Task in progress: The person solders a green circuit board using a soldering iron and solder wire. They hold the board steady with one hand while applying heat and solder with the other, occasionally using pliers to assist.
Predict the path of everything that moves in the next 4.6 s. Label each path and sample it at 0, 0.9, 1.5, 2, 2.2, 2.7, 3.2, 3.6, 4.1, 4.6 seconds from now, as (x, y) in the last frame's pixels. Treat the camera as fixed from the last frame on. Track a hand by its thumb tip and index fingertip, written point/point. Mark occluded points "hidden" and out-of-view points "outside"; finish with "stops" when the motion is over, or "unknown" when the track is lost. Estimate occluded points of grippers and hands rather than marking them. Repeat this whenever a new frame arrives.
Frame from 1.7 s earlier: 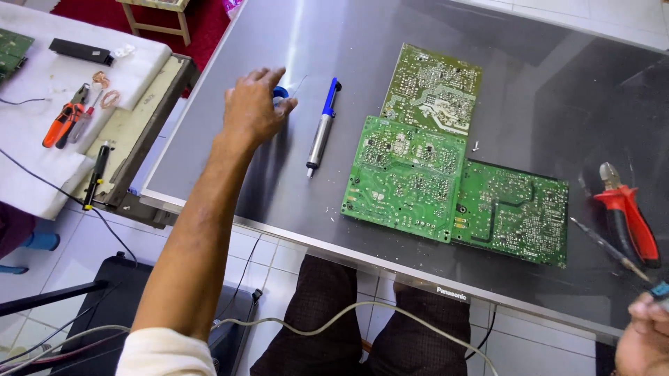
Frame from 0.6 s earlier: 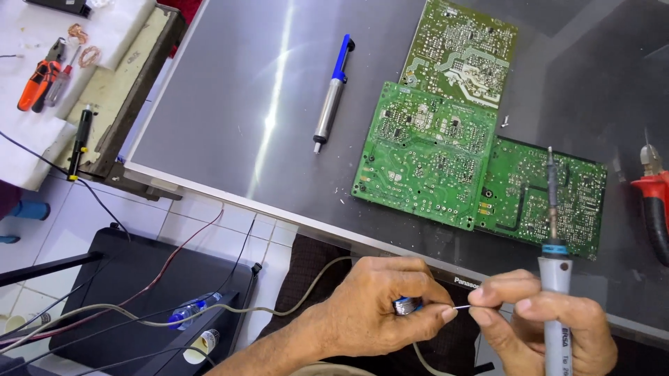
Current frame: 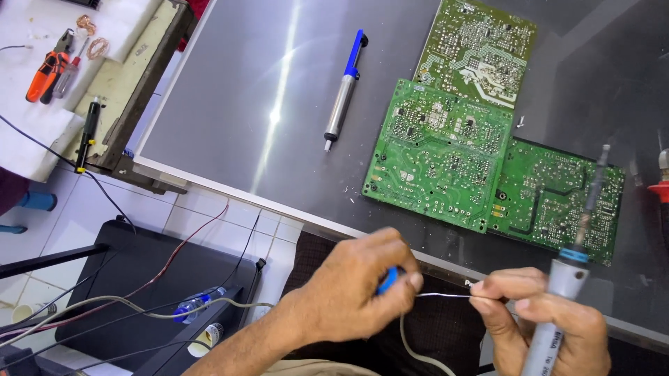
grey soldering iron: (569, 272) (516, 235) (507, 225) (499, 229) (481, 235) (531, 248) (496, 205) (492, 210) (484, 205) (482, 204)
blue solder wire spool: (388, 280) (323, 194) (316, 185) stops
left hand: (422, 282)/(407, 284) (343, 184)/(327, 176) (403, 234)/(406, 228) (397, 258)/(400, 237) (389, 246)/(396, 243) (367, 199)/(370, 197) (365, 193)/(369, 188) stops
right hand: (482, 302)/(529, 311) (444, 248)/(477, 255) (436, 242)/(471, 247) (424, 250)/(463, 253) (429, 269)/(462, 250) (554, 268)/(550, 244) (515, 196)/(518, 203) (505, 200)/(511, 208) (496, 193)/(502, 196) (494, 193)/(500, 196)

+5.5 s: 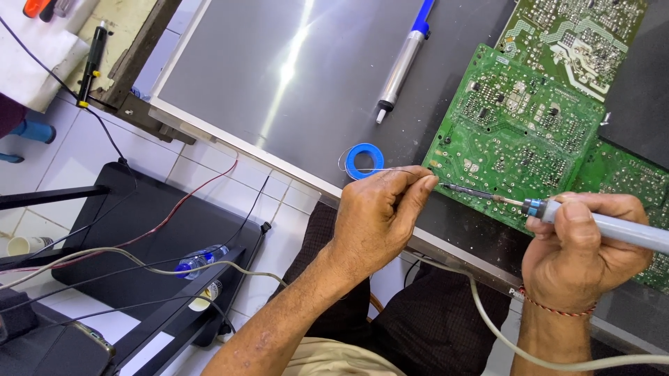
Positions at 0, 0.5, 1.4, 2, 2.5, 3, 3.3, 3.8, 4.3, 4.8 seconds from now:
grey soldering iron: (554, 212) (554, 213) (553, 212) (554, 213) (561, 213) (567, 203) (567, 198) (559, 196) stops
left hand: (431, 183)/(431, 179) (431, 184)/(432, 180) (433, 185)/(435, 180) (433, 183)/(434, 179) (420, 175)/(429, 169) (430, 158)/(432, 167) (427, 153)/(430, 155) (429, 160)/(432, 164) stops
right hand: (574, 202)/(578, 205) (575, 203)/(575, 205) (573, 203)/(575, 205) (575, 203)/(575, 206) (583, 208)/(582, 211) (592, 200)/(591, 204) (592, 190)/(592, 196) (581, 188)/(585, 194) stops

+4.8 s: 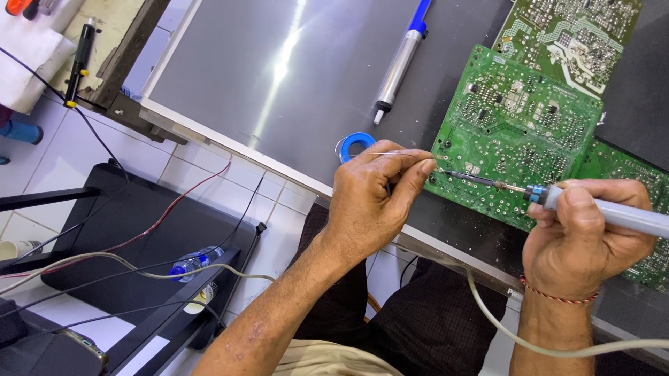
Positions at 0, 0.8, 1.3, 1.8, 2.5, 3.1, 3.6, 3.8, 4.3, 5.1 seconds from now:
grey soldering iron: (555, 197) (556, 196) (554, 196) (558, 195) (569, 201) (579, 203) stops
right hand: (576, 189)/(581, 194) (576, 188)/(580, 193) (573, 189)/(577, 192) (577, 186)/(577, 192) (568, 184)/(563, 192) stops

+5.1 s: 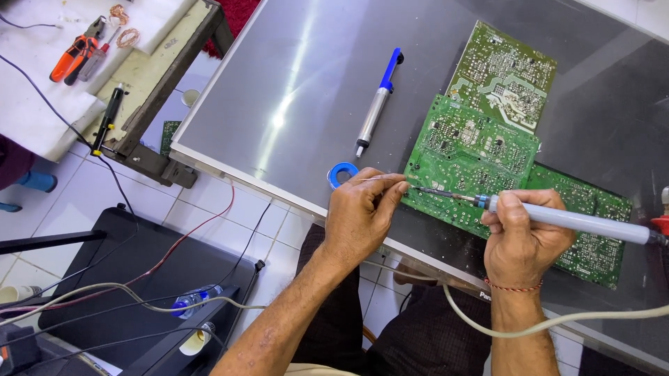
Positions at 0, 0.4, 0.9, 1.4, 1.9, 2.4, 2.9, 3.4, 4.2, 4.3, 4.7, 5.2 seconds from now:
grey soldering iron: (520, 210) (518, 210) (518, 209) (518, 209) (518, 209) (518, 209) (520, 210) (564, 224) (608, 246) (648, 259) outside outside
left hand: (405, 185)/(406, 180) (406, 187)/(406, 181) (405, 186)/(406, 181) (399, 181)/(401, 178) (399, 182)/(401, 178) (399, 181)/(402, 178) (400, 182)/(402, 178) (408, 186)/(408, 182) (413, 178)/(416, 181) (411, 179)/(414, 179) (399, 176)/(404, 181) (351, 151)/(362, 158)
right hand: (508, 194)/(506, 203) (507, 193)/(505, 203) (507, 194)/(505, 203) (507, 192)/(505, 201) (508, 193)/(506, 203) (509, 194)/(508, 204) (512, 193)/(511, 202) (562, 212)/(561, 218) (609, 239)/(609, 229) (645, 256)/(652, 232) outside (646, 246)/outside

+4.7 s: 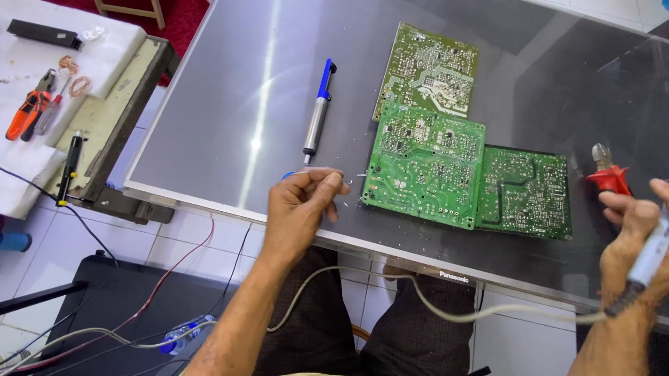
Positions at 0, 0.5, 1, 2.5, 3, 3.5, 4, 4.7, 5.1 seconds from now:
grey soldering iron: (650, 251) (633, 204) (638, 206) (446, 207) (443, 202) (450, 206) (450, 206) (470, 208) (450, 218)
blue solder wire spool: (292, 180) (295, 187) (279, 179) (274, 173) stops
red-handled cutting pliers: (610, 182) (610, 182) (613, 183) (344, 170) (346, 166) (360, 160) (362, 157) (358, 154) (353, 151)
left hand: (337, 177)/(344, 181) (286, 161)/(300, 166) (284, 161)/(291, 162) (355, 167)/(334, 145) (362, 186)/(323, 145) (357, 195)/(347, 142) (366, 193)/(350, 141) (354, 199)/(336, 147) (353, 201)/(337, 147)
right hand: (647, 202)/(647, 190) (587, 202)/(628, 182) (595, 198)/(635, 182) (412, 232)/(422, 220) (418, 213)/(419, 213) (423, 214)/(424, 214) (422, 216)/(423, 216) (436, 209)/(438, 215) (415, 229)/(424, 229)

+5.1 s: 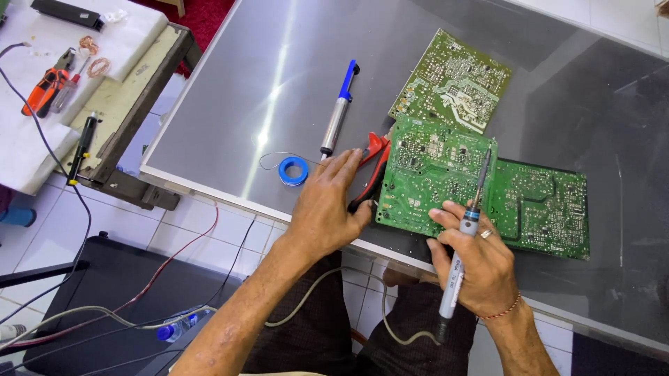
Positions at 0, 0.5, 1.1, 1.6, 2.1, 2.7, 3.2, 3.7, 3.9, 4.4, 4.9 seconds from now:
grey soldering iron: (467, 230) (503, 213) (531, 212) (574, 220) (577, 219) (597, 248) (551, 258) (536, 219) (550, 197) (494, 216) (488, 217)
blue solder wire spool: (293, 170) (293, 170) (293, 170) (293, 170) (293, 170) (293, 170) (293, 170) (308, 174) stops
dark green circuit board: (540, 209) (540, 209) (540, 209) (532, 201) (528, 203) (530, 197) stops
left hand: (369, 204)/(358, 148) (415, 218)/(412, 157) (416, 223)/(409, 165) (417, 236)/(407, 167) (417, 244)/(408, 166) (339, 213)/(333, 207) (324, 179)/(321, 182) (368, 191)/(369, 196) (373, 199)/(374, 196) (375, 205)/(372, 207) (376, 206)/(374, 207)
right hand: (430, 238)/(439, 239) (455, 220)/(475, 213) (484, 214)/(504, 204) (526, 208)/(559, 199) (529, 205)/(560, 197) (636, 303)/(631, 226) (535, 261)/(553, 239) (551, 219)/(543, 217) (563, 197)/(556, 196) (496, 207)/(494, 205) (490, 209)/(487, 205)

